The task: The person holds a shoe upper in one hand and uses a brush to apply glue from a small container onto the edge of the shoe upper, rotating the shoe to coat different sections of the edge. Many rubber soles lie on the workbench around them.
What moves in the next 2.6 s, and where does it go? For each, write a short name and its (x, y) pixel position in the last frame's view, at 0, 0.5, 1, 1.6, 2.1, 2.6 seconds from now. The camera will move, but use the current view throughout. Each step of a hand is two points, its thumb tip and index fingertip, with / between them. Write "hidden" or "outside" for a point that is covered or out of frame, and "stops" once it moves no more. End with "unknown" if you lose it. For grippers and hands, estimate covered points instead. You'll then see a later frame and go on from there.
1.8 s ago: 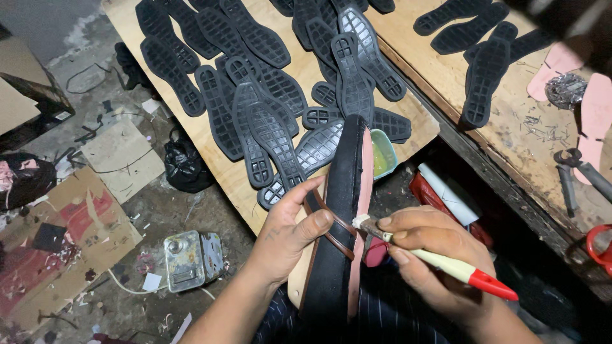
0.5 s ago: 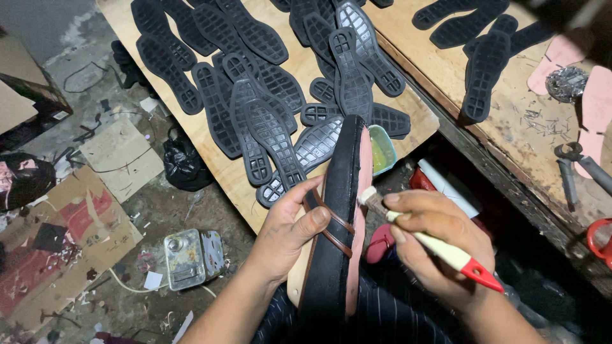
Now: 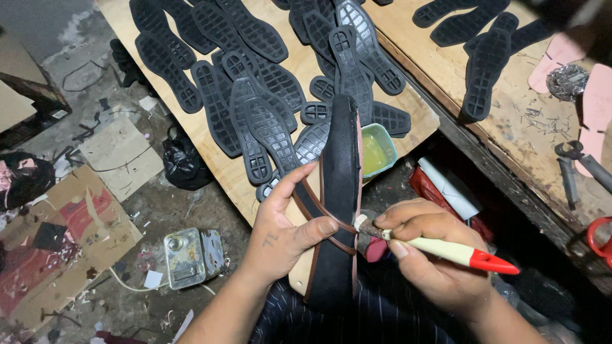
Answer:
black shoe with brown strap on a wooden last: (333, 203) (334, 211) (333, 214) (337, 220) (272, 226) (286, 219)
glue brush with cream and red handle: (436, 247) (435, 244) (418, 258) (431, 206) (428, 147) (388, 138)
left hand: (334, 223)/(318, 168) (321, 208)/(323, 173) (316, 201)/(334, 181) (316, 204)/(341, 187) (227, 206)/(283, 193) (245, 200)/(302, 194)
right hand: (398, 247)/(398, 234) (397, 243)/(399, 232) (383, 249)/(387, 235) (396, 205)/(402, 193) (412, 148)/(419, 139) (391, 138)/(394, 118)

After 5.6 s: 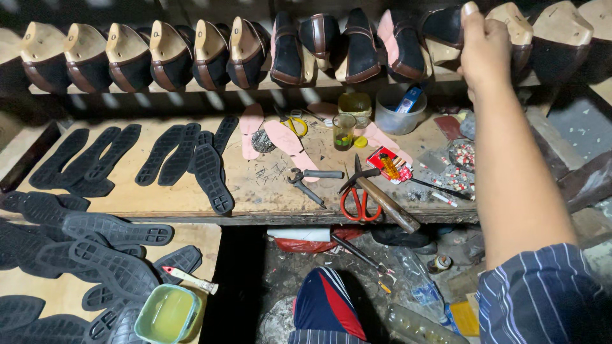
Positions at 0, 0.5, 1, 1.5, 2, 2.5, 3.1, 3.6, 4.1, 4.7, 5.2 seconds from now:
black shoe with brown strap on a wooden last: (516, 36) (505, 34) (513, 52) (401, 224) outside outside outside outside outside outside outside
glue brush with cream and red handle: (189, 279) (189, 279) (189, 279) (189, 279) (189, 279) (199, 247) (188, 276) (223, 284) (219, 338) outside outside
right hand: (471, 9)/(469, 33) (479, 57)/(540, 7) (503, 76)/(547, 40) (437, 234)/(453, 192) (217, 264)/(215, 253) (199, 257)/(198, 237) (194, 282)/(195, 272) (231, 287)/(224, 275) (219, 339)/(212, 321) outside/(212, 327) outside/(207, 332)

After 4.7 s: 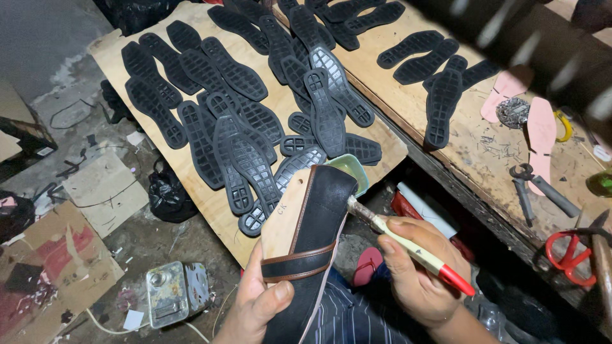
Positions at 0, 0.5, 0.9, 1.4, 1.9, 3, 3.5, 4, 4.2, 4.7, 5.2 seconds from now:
glue brush with cream and red handle: (411, 246) (416, 249) (402, 259) (413, 249) (404, 254) (402, 265) (398, 268) (400, 262) (399, 261) (397, 274) (389, 280)
left hand: (284, 282)/(288, 226) (282, 279)/(290, 230) (279, 280)/(291, 228) (280, 282)/(290, 230) (282, 283)/(287, 231) (286, 280)/(293, 228) (286, 280)/(290, 230) (290, 281)/(290, 227) (287, 277)/(291, 227) (282, 263)/(301, 231) (283, 262)/(298, 232)
right hand: (386, 241)/(397, 226) (390, 244)/(399, 226) (377, 256)/(385, 236) (391, 248)/(397, 231) (383, 250)/(388, 234) (379, 264)/(380, 249) (376, 269)/(378, 253) (380, 265)/(378, 250) (378, 263)/(378, 247) (373, 269)/(379, 252) (367, 276)/(370, 259)

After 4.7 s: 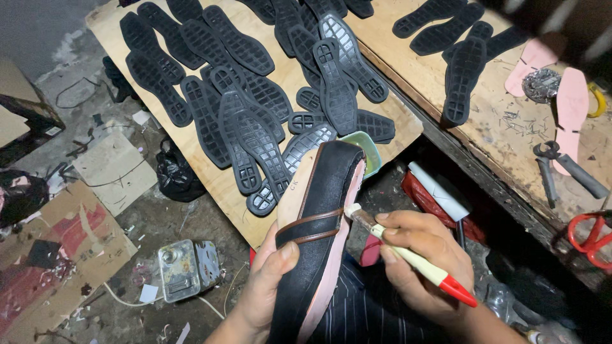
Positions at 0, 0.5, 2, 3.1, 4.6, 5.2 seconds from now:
black shoe with brown strap on a wooden last: (315, 234) (314, 236) (314, 223) (284, 194) (307, 197) (301, 202)
glue brush with cream and red handle: (411, 256) (402, 262) (396, 253) (391, 155) (403, 214) (431, 204)
left hand: (292, 244)/(310, 211) (293, 243)/(308, 212) (298, 227)/(305, 200) (282, 197)/(279, 177) (305, 216)/(296, 172) (283, 204)/(300, 181)
right hand: (385, 250)/(392, 234) (378, 258)/(382, 241) (371, 245)/(377, 229) (381, 158)/(384, 151) (384, 215)/(386, 203) (417, 204)/(416, 191)

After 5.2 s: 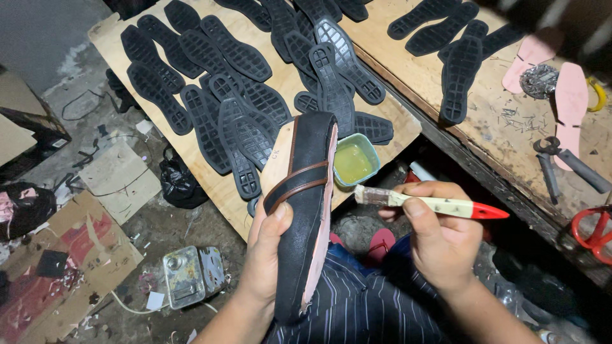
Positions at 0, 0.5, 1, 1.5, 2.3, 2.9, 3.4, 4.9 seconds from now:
glue brush with cream and red handle: (430, 204) (413, 199) (405, 214) (402, 224) (407, 271) (404, 238) (400, 250) (399, 255)
left hand: (283, 208)/(300, 185) (290, 213)/(294, 184) (299, 221)/(297, 182) (302, 222)/(294, 177) (293, 215)/(286, 180) (299, 214)/(295, 178) (295, 208)/(287, 177) (301, 207)/(291, 184)
right hand: (416, 205)/(415, 191) (399, 197)/(397, 186) (387, 218)/(389, 201) (382, 226)/(381, 211) (378, 266)/(383, 254) (380, 240)/(382, 222) (374, 250)/(372, 236) (374, 256)/(371, 241)

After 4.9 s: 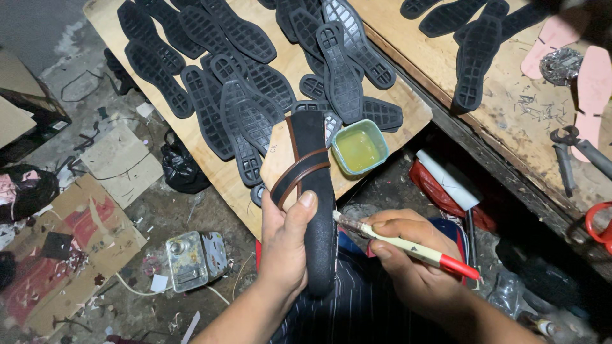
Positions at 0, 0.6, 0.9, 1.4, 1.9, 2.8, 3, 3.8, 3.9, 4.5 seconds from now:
black shoe with brown strap on a wooden last: (305, 193) (307, 194) (317, 198) (319, 195) (309, 189) (290, 194) (291, 187) (309, 185) stops
glue brush with cream and red handle: (406, 247) (414, 255) (418, 226) (416, 234) (410, 263) (382, 136) (392, 170) (411, 239) (413, 267) (414, 226)
left hand: (306, 195)/(296, 171) (308, 197)/(304, 176) (312, 203)/(311, 177) (312, 201)/(312, 169) (310, 187)/(306, 174) (287, 189)/(292, 177) (289, 183)/(288, 172) (303, 182)/(314, 170) (302, 184)/(307, 171) (308, 194)/(301, 165)
right hand: (380, 247)/(378, 231) (386, 258)/(386, 243) (395, 229)/(396, 213) (390, 235)/(391, 219) (379, 263)/(382, 246) (368, 144)/(375, 136) (384, 167)/(386, 164) (380, 241)/(389, 224) (377, 263)/(384, 250) (392, 234)/(391, 219)

